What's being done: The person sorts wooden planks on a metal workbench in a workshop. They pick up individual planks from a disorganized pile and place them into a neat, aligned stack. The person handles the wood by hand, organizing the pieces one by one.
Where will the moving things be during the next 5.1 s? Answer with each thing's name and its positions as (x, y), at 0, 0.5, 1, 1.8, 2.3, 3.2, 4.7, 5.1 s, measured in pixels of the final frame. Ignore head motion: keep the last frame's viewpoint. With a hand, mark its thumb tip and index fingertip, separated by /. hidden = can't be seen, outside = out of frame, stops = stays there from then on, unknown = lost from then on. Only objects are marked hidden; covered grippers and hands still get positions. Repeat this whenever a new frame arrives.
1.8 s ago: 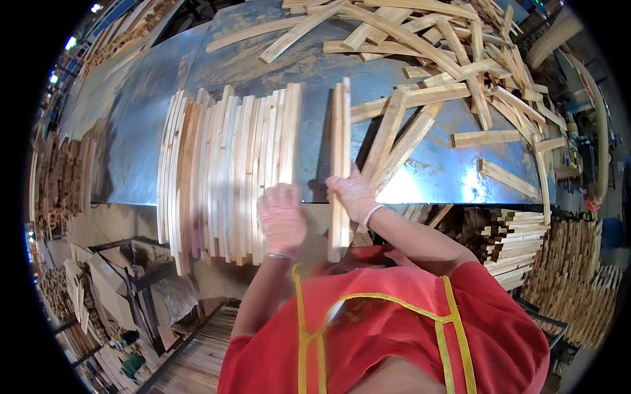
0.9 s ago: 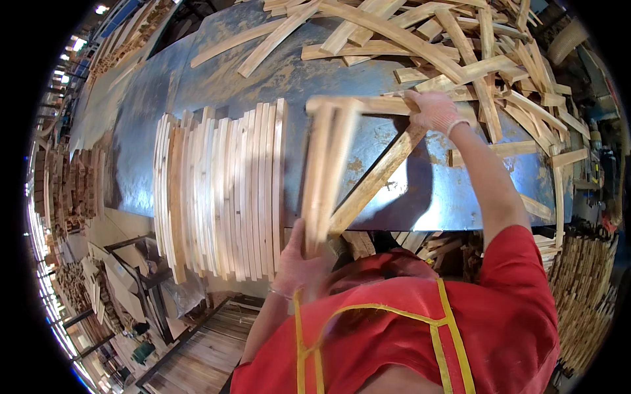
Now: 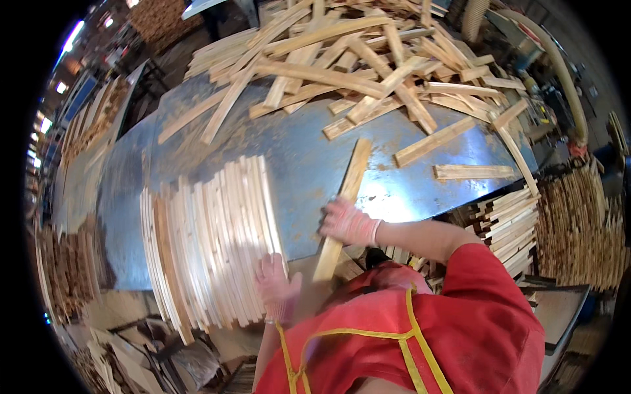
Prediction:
tan wooden plank: (344, 202) (317, 206) (270, 221) hidden hidden hidden hidden hidden
curved wooden plank: (320, 76) (320, 76) (335, 157) (274, 215) (288, 225) hidden hidden hidden
pale wooden plank: (387, 87) (388, 88) (392, 163) (385, 178) (377, 167) (286, 214) hidden hidden
tan wooden plank: (396, 84) (396, 84) (396, 84) (396, 84) (397, 91) (291, 212) hidden hidden
long wooden plank: (311, 92) (311, 92) (311, 92) (311, 92) (311, 92) (311, 92) (299, 188) (299, 218)
flat wooden plank: (434, 141) (434, 141) (434, 141) (434, 141) (434, 141) (434, 141) (334, 210) (310, 216)
left hand: (299, 274)/(281, 255) (320, 270)/(307, 249) (287, 267)/(269, 254) (311, 250)/(300, 229) (373, 243)/(357, 220) (328, 278)/(305, 260) (324, 256)/(312, 238) (315, 252)/(308, 232)
right hand: (337, 231)/(327, 228) (372, 86)/(386, 93) (376, 185)/(383, 158) (399, 146)/(403, 140) (420, 141)/(412, 130) (308, 270)/(307, 253) (335, 221)/(336, 201) (341, 253)/(321, 232)

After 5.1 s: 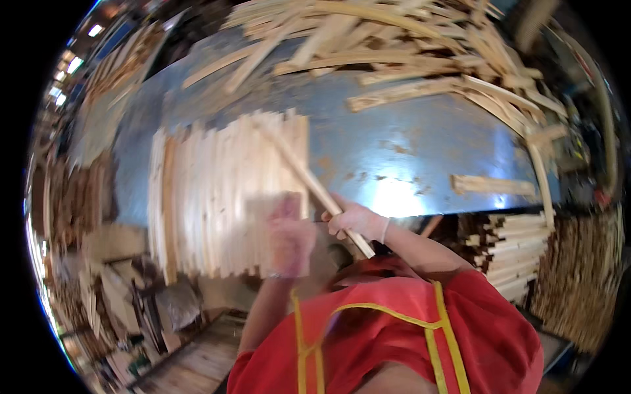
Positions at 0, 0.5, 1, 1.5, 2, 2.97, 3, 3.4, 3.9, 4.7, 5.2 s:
row of aligned wooden planks: (225, 195) (225, 195) (225, 195) (225, 195) (225, 195) (225, 195) (225, 195) (225, 195) (225, 195) (225, 195) (180, 193)
flat wooden plank: (311, 182) (207, 172) hidden hidden hidden hidden hidden hidden hidden hidden hidden
short wooden plank: (493, 186) (488, 188) (357, 176) (351, 168) hidden hidden hidden hidden hidden hidden hidden
wide bundle of planks: hidden hidden hidden (289, 197) (296, 188) (284, 197) (280, 198) (279, 199) (274, 200) (276, 182) (252, 193)
left hand: (307, 219)/(304, 197) (212, 208)/(196, 197) (237, 265)/(218, 270) (295, 270)/(295, 264) (283, 197)/(262, 204) (263, 198)/(250, 174) (260, 200)/(250, 178) (252, 239)/(249, 232) (239, 260)/(250, 257) (217, 226)/(210, 214) (214, 237)/(202, 235)
right hand: (331, 226)/(318, 200) (488, 196)/(489, 177) (355, 155)/(361, 158) (337, 152)/(347, 144) (329, 165)/(341, 152) (337, 178)/(338, 150) (339, 185)/(340, 158) (346, 196)/(344, 179) (334, 209)/(334, 182) (317, 183)/(330, 166) (302, 195)/(314, 200)

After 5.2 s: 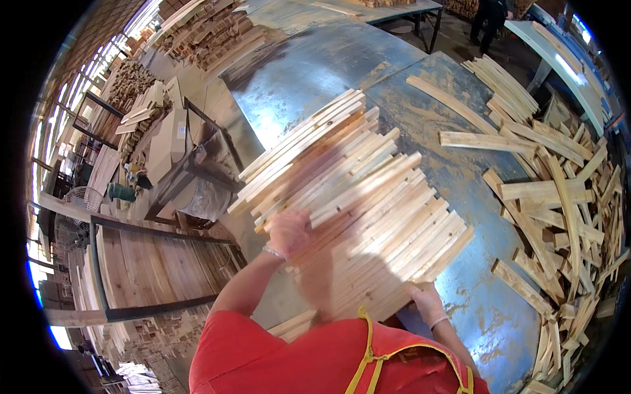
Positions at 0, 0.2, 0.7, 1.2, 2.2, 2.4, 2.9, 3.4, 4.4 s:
row of aligned wooden planks: (330, 172) (324, 172) (335, 177) (307, 156) (299, 149) (299, 149) (299, 149) (308, 152) (323, 164)
wide bundle of planks: (389, 256) (387, 245) (372, 209) (333, 181) (306, 157) (306, 157) (306, 157) hidden hidden
curved pale plank: hidden hidden hidden (265, 98) (263, 84) (268, 80) hidden hidden hidden
left hand: (313, 231)/(304, 215) (302, 221)/(294, 209) (269, 181)/(263, 155) (250, 156)/(247, 132) (230, 125)/(229, 119) (228, 136)/(228, 126) (247, 113)/(246, 115) (270, 134)/(265, 129) (354, 283)/(359, 253)
right hand: (408, 286)/(407, 293) (408, 290)/(412, 295) (390, 255)/(387, 260) (357, 218)/(362, 227) (344, 174)/(346, 158) (301, 147)/(308, 138) (275, 132)/(281, 140) (280, 141)/(289, 150) (407, 234)/(397, 213)

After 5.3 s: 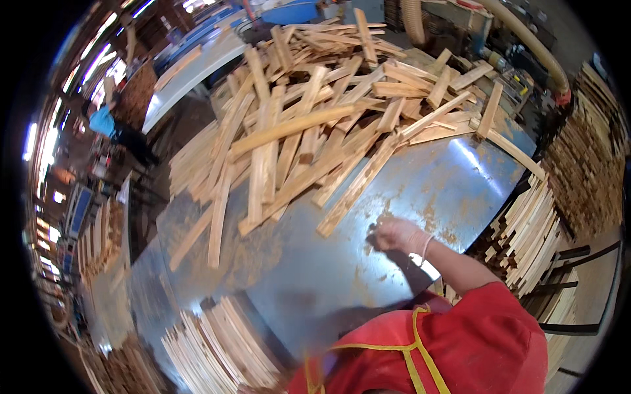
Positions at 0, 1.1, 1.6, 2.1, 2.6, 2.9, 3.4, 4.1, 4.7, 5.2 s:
thin wooden plank: (434, 115) (435, 106) (414, 175) (349, 259) (347, 283) (309, 288) (272, 346) (271, 340) hidden hidden
bunch of tan planks: hidden (416, 108) (389, 181) (333, 278) (340, 276) (340, 276) (347, 268) (290, 261) (288, 245) (267, 312)
straight wooden plank: hidden hidden hidden hidden hidden hidden hidden (318, 304) (318, 304) (288, 312)
curved yellowish planks: hidden hidden hidden hidden hidden hidden hidden (293, 193) (277, 189) (300, 276)
pair of tan planks: hidden hidden hidden hidden hidden hidden hidden (302, 316) (292, 299) (292, 299)
left hand: (265, 380)/(245, 381) (414, 119)/(394, 106) (390, 220)/(374, 199) (326, 329)/(325, 314) (307, 385)/(287, 382) (334, 325)/(323, 311) (306, 353)/(281, 348) (318, 372)/(304, 366) (296, 299)/(275, 286) (328, 362)/(327, 346)
right hand: (380, 233)/(378, 230) (442, 97)/(436, 104) (402, 191)/(398, 186) (364, 247)/(358, 241) (360, 287)/(360, 266) (310, 287)/(314, 271) (338, 250)/(339, 232) (324, 278)/(324, 253) (330, 216)/(319, 181) (328, 309)/(323, 280)

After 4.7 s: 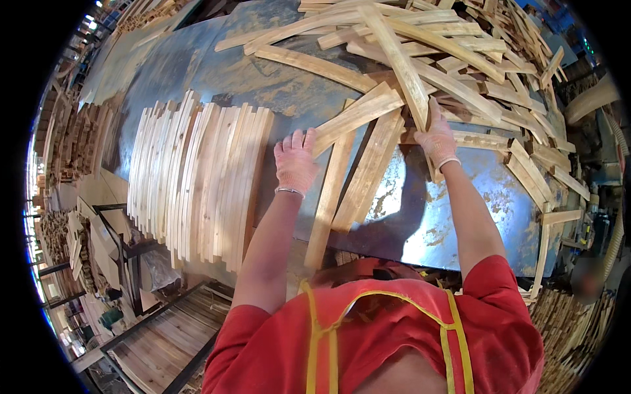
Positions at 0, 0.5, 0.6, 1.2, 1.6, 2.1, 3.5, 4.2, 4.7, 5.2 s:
bunch of tan planks: (355, 116) (284, 152) (267, 171) (267, 179) hidden hidden hidden hidden hidden hidden
straight wooden plank: (331, 187) (303, 169) (283, 188) (277, 174) hidden hidden hidden hidden hidden hidden
curved yellowish planks: (402, 67) (361, 149) (318, 179) (321, 189) (321, 189) (321, 189) hidden hidden hidden hidden
pair of tan planks: (371, 169) (371, 169) (371, 169) (367, 161) (372, 168) (347, 181) (333, 172) (282, 191) hidden hidden
pair of curved planks: hidden hidden hidden (337, 65) (337, 65) (337, 65) (335, 76) (321, 188) (302, 184) hidden
rough wooden plank: hidden hidden hidden (457, 140) (457, 140) (457, 140) (457, 140) (457, 140) (457, 140) (470, 141)
left hand: (313, 165)/(308, 136) (294, 249)/(301, 231) (281, 253)/(285, 237) (272, 227)/(250, 203) (278, 236)/(267, 213) (317, 242)/(302, 210) (322, 248)/(305, 227) (310, 259)/(302, 237) (338, 230)/(341, 201) (423, 152)/(431, 127)
right hand: (415, 132)/(433, 100) (342, 201)/(356, 172) (311, 220)/(332, 190) (366, 147)/(399, 126) (367, 159)/(390, 141) (335, 192)/(364, 170) (373, 116)/(374, 92) (311, 241)/(314, 228) (429, 198)/(429, 193) (545, 214)/(550, 224)

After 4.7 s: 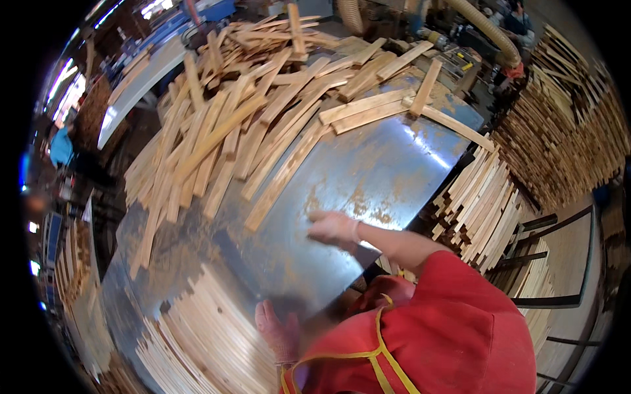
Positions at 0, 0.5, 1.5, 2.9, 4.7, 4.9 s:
rough wooden plank: (286, 175) (296, 162) (254, 214) hidden hidden hidden
curved narrow plank: (454, 124) (455, 129) (326, 143) (247, 290) hidden hidden
curved yellow plank: (219, 136) (219, 136) (219, 136) (184, 138) (270, 199) (274, 199)
left hand: (291, 315)/(267, 300) (283, 209)/(269, 189) (287, 254)/(282, 249) (277, 327)/(262, 319) (299, 300)/(279, 288) (295, 294)/(275, 290)
right hand: (315, 231)/(316, 225) (417, 106)/(431, 103) (338, 173)/(337, 156) (209, 135)/(199, 121) (300, 233)/(282, 208) (308, 219)/(295, 191)

